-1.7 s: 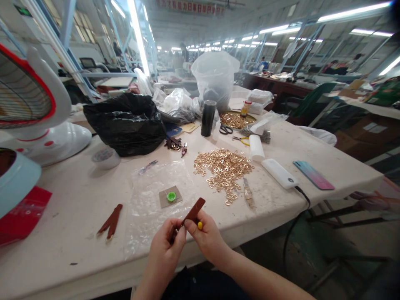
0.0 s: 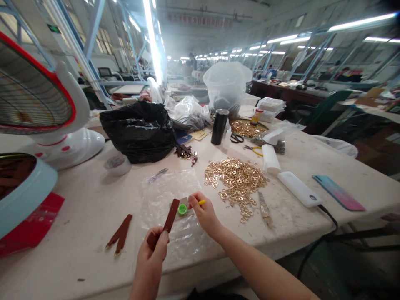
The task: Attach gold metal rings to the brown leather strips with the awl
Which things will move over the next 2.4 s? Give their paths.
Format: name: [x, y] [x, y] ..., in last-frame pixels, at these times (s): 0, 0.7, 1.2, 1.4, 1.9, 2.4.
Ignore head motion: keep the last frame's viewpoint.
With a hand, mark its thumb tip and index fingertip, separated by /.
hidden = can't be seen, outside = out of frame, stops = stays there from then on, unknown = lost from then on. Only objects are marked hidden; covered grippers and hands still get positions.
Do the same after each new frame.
brown leather strip: [171, 216] [189, 217] [197, 229] [208, 234] [215, 245] [196, 243]
brown leather strip: [152, 241] [164, 245] [166, 250] [174, 256] [179, 267] [168, 265]
yellow-handled awl: [197, 205] [219, 220] [220, 236] [216, 244] [213, 252] [205, 254]
left hand: [167, 230]/[167, 236] [182, 235]/[181, 239] [185, 244]/[184, 249] [194, 248]/[192, 254] [198, 258]/[195, 265] [176, 253]/[175, 258]
right hand: [192, 196]/[191, 205] [219, 202]/[212, 220] [211, 226]/[203, 227] [199, 238]/[197, 248] [196, 258]/[196, 259] [188, 256]/[187, 252]

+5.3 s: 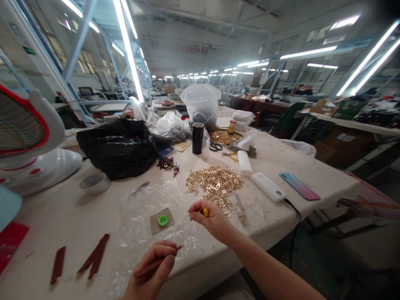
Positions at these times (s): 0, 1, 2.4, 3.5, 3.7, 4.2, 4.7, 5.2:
brown leather strip: [152, 265] [142, 262] [149, 276] [149, 279] [150, 277] stops
yellow-handled awl: [206, 213] [196, 241] [197, 243] [196, 246] stops
gold metal ring: [191, 217] [177, 238] [179, 245] [180, 250] stops
left hand: [172, 251]/[171, 257] [163, 246]/[159, 242] [172, 256]/[171, 256] [174, 257]/[172, 259] stops
right hand: [192, 214]/[191, 214] [178, 240]/[177, 238] [180, 239]/[183, 244] [182, 240]/[185, 251] stops

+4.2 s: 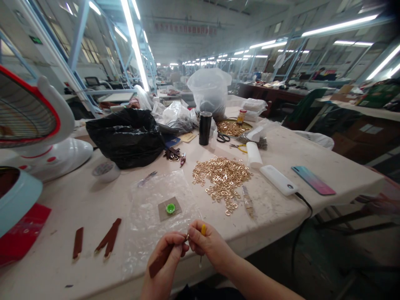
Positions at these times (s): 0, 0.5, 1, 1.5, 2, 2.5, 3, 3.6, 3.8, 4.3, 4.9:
brown leather strip: [161, 259] [162, 261] [162, 260] [163, 260] [163, 261] [163, 264] [163, 265] [162, 269] [163, 268] [164, 266] [163, 243]
yellow-handled awl: [203, 234] [202, 236] [202, 236] [203, 237] [203, 237] [204, 238] [205, 238] [203, 239] [203, 237] [202, 244] [200, 247]
right hand: [189, 228]/[192, 238] [188, 229]/[192, 239] [189, 230]/[192, 239] [189, 229]/[192, 240] [187, 234]/[190, 239] [189, 237]/[191, 241] [191, 235]/[193, 241] [191, 234]/[192, 243] [191, 233]/[193, 239] [186, 242]/[189, 247] [186, 244]/[188, 248]

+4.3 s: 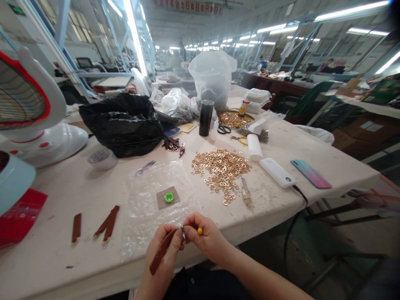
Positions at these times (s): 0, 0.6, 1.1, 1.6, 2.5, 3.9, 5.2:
brown leather strip: [162, 251] [161, 229] [163, 229] [162, 229] [173, 219] [187, 220] [191, 209]
yellow-handled awl: [199, 232] [197, 234] [195, 231] [194, 230] [197, 237] [199, 232] [199, 221]
left hand: [181, 231]/[180, 237] [179, 226]/[181, 232] [180, 227]/[181, 228] [178, 226]/[179, 227] [184, 231]/[184, 241] [187, 236]/[190, 239] [181, 230]/[182, 236]
right hand: [184, 229]/[186, 234] [183, 231]/[185, 235] [184, 230]/[187, 234] [182, 228]/[185, 235] [183, 240]/[186, 242] [185, 232]/[188, 230] [184, 220]/[184, 220]

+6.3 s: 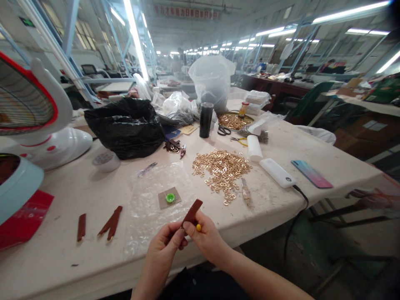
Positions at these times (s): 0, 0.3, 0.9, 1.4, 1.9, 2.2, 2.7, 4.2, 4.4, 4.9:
brown leather strip: [192, 213] [191, 214] [187, 212] [182, 210] [156, 207] [156, 206] [166, 203] [175, 208] [176, 209] [183, 215]
yellow-handled awl: [198, 227] [198, 229] [197, 224] [202, 211] [184, 189] [184, 189] [196, 194] [213, 202] [204, 212] [197, 224]
left hand: [185, 229]/[187, 227] [185, 229]/[186, 229] [186, 228]/[187, 233] [180, 225]/[180, 232] [156, 221]/[157, 226] [155, 221]/[156, 226] [166, 219]/[166, 223] [174, 223]/[173, 230] [174, 225]/[173, 233] [178, 231]/[177, 239]
right hand: [184, 223]/[186, 226] [185, 224]/[184, 228] [184, 220]/[185, 224] [195, 200]/[193, 210] [178, 181]/[178, 191] [177, 181]/[177, 191] [199, 177]/[197, 190] [218, 186]/[212, 201] [198, 200]/[195, 210] [181, 225]/[183, 229]

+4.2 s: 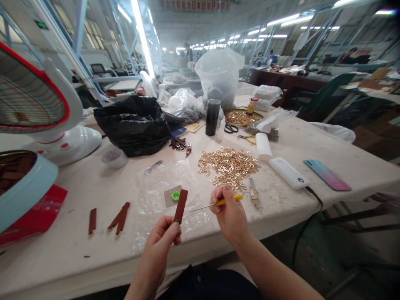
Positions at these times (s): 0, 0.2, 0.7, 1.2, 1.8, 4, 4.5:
brown leather strip: [181, 207] [181, 208] [188, 214] [193, 215] [180, 221] hidden hidden
yellow-handled awl: [219, 203] [210, 212] [203, 224] [203, 229] [192, 238] hidden hidden
left hand: [179, 222]/[178, 229] [179, 224]/[178, 232] [184, 231]/[182, 239] [183, 233]/[183, 239] [164, 236]/[164, 243] unknown
right hand: [225, 186]/[218, 201] [204, 200]/[200, 210] [186, 224]/[188, 229] [187, 230]/[186, 232] [175, 239]/[178, 237] unknown

